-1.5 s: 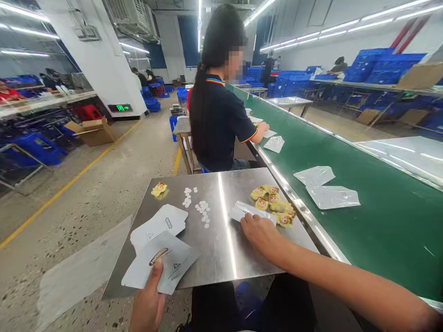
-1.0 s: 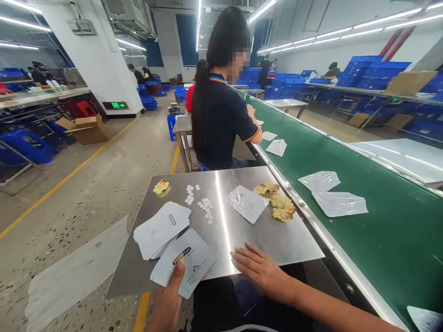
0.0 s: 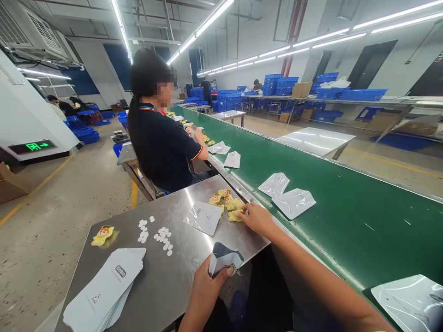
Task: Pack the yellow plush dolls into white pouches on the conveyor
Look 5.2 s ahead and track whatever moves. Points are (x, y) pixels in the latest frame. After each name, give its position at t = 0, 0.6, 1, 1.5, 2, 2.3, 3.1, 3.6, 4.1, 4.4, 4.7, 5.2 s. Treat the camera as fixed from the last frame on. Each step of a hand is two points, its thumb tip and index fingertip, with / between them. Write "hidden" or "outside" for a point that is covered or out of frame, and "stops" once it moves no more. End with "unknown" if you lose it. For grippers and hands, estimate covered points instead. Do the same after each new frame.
white pouch: (224, 259) (238, 252) (257, 251) (279, 186) (358, 220) stops
white pouch: (204, 217) (204, 217) (204, 217) (205, 215) (202, 228) (215, 248) (232, 245) (238, 260) (288, 227) (335, 197) (392, 220) (392, 220)
white pouch: (224, 149) (224, 149) (224, 149) (224, 149) (224, 149) (224, 149) (224, 149) (224, 149) (224, 149) (224, 149) (290, 161) (288, 179)
yellow plush doll: (236, 214) (245, 239) hidden hidden hidden hidden hidden hidden hidden hidden hidden hidden
yellow plush doll: (235, 204) (235, 204) (235, 204) (235, 204) (235, 204) (235, 204) (242, 223) (255, 249) hidden hidden hidden hidden
left hand: (232, 265)/(227, 264) (246, 260)/(242, 252) (268, 264)/(268, 250) (197, 209)/(194, 201) (193, 216)/(188, 203) (208, 239)/(205, 231) (231, 252)/(229, 245) (235, 271)/(232, 262) (273, 245)/(271, 227) (260, 205)/(259, 196) (264, 202)/(265, 196) (272, 210)/(255, 187)
right hand: (237, 213)/(243, 211) (250, 246)/(247, 230) (262, 265)/(255, 257) (277, 176)/(283, 173) (197, 219)/(197, 209) (216, 229)/(216, 232) (248, 235)/(243, 207) (258, 258)/(248, 240) unknown

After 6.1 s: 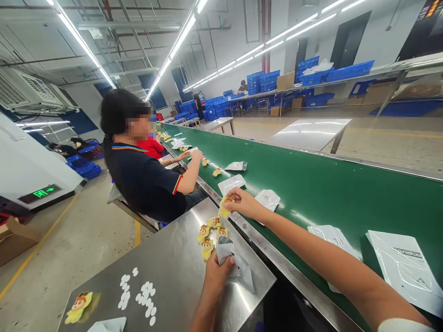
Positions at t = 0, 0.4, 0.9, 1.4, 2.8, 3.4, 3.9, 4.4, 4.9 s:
white pouch: (234, 261) (228, 278) (227, 249) (287, 259) stops
white pouch: hidden hidden outside outside hidden (200, 322) (232, 291) (245, 286) (243, 311)
yellow plush doll: (226, 207) (229, 255) hidden hidden hidden hidden hidden hidden hidden
yellow plush doll: (217, 172) (217, 172) (217, 172) (217, 172) (217, 172) (217, 172) (260, 203) (241, 255) hidden
left hand: (235, 253)/(233, 250) (241, 271)/(237, 262) (201, 283)/(181, 246) outside unknown
right hand: (223, 204)/(227, 198) (229, 262)/(232, 248) (246, 212)/(253, 218) unknown

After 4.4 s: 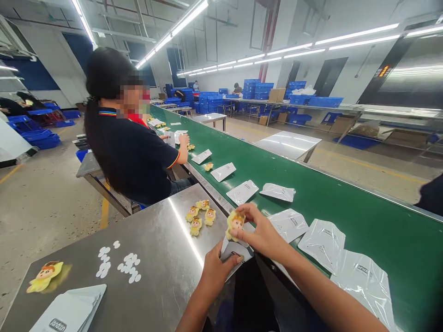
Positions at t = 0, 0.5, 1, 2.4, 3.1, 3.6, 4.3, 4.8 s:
white pouch: (235, 249) (233, 265) (283, 217) hidden (340, 283) (340, 283) hidden hidden
white pouch: (68, 313) (68, 313) outside hidden (148, 307) (194, 273) (211, 261) (218, 260)
yellow plush doll: (208, 166) (208, 166) (208, 166) (208, 166) (208, 166) (239, 196) (220, 231) hidden
left hand: (240, 255)/(236, 249) (246, 267)/(247, 260) (93, 304)/(56, 301) unknown
right hand: (235, 229)/(237, 212) (234, 278)/(230, 269) (283, 201)/(293, 204) outside (186, 270)/(183, 273) (234, 195)/(235, 195) (219, 238)/(220, 221) (247, 225)/(251, 231)

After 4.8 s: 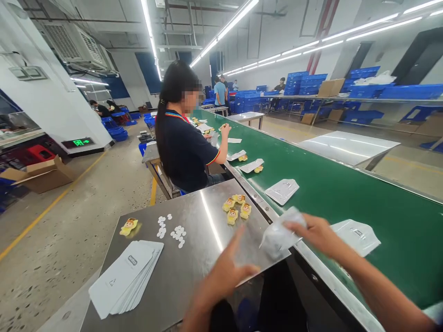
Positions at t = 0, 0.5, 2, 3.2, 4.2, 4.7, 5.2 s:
white pouch: (282, 232) (287, 253) (287, 253) (287, 253) (287, 253) hidden hidden
white pouch: (125, 274) (129, 270) (158, 282) (241, 256) (275, 266) hidden hidden
yellow plush doll: (258, 169) (258, 169) (258, 169) (258, 169) (290, 256) hidden hidden
left hand: (247, 259)/(237, 228) (145, 267)/(143, 255) (152, 279)/(148, 268) (247, 266)/(243, 263) (296, 279)/(292, 267) (187, 263)/(172, 239) (136, 277)/(138, 257)
right hand: (289, 223)/(292, 231) (290, 195)/(289, 184) (224, 298)/(212, 295) (253, 232)/(251, 234) (287, 277)/(280, 256) unknown

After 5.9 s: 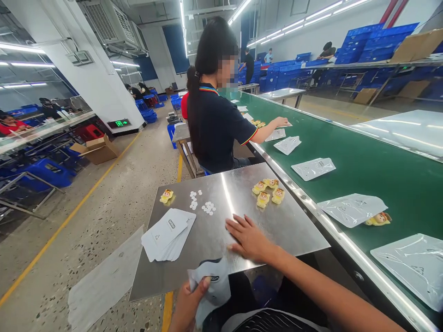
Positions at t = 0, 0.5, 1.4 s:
white pouch: (210, 284) (235, 268) (347, 270)
left hand: (209, 276)/(210, 276) (226, 263)/(224, 254) (340, 280)/(337, 268)
right hand: (229, 252)/(224, 229) (278, 258)/(266, 254) (371, 271)/(362, 270)

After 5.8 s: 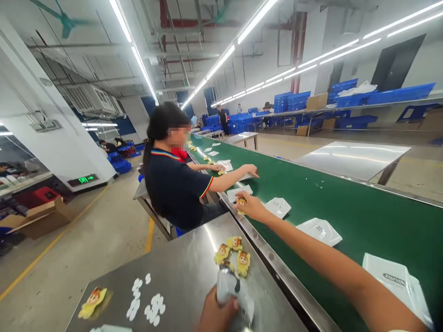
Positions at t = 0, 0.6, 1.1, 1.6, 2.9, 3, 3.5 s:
white pouch: (234, 292) outside (278, 288) (298, 254) hidden hidden hidden
yellow plush doll: (241, 204) (245, 305) hidden hidden hidden hidden hidden
left hand: (245, 300)/(238, 292) outside/(264, 313) outside/(129, 324) outside outside outside outside
right hand: (235, 207)/(235, 198) outside unknown

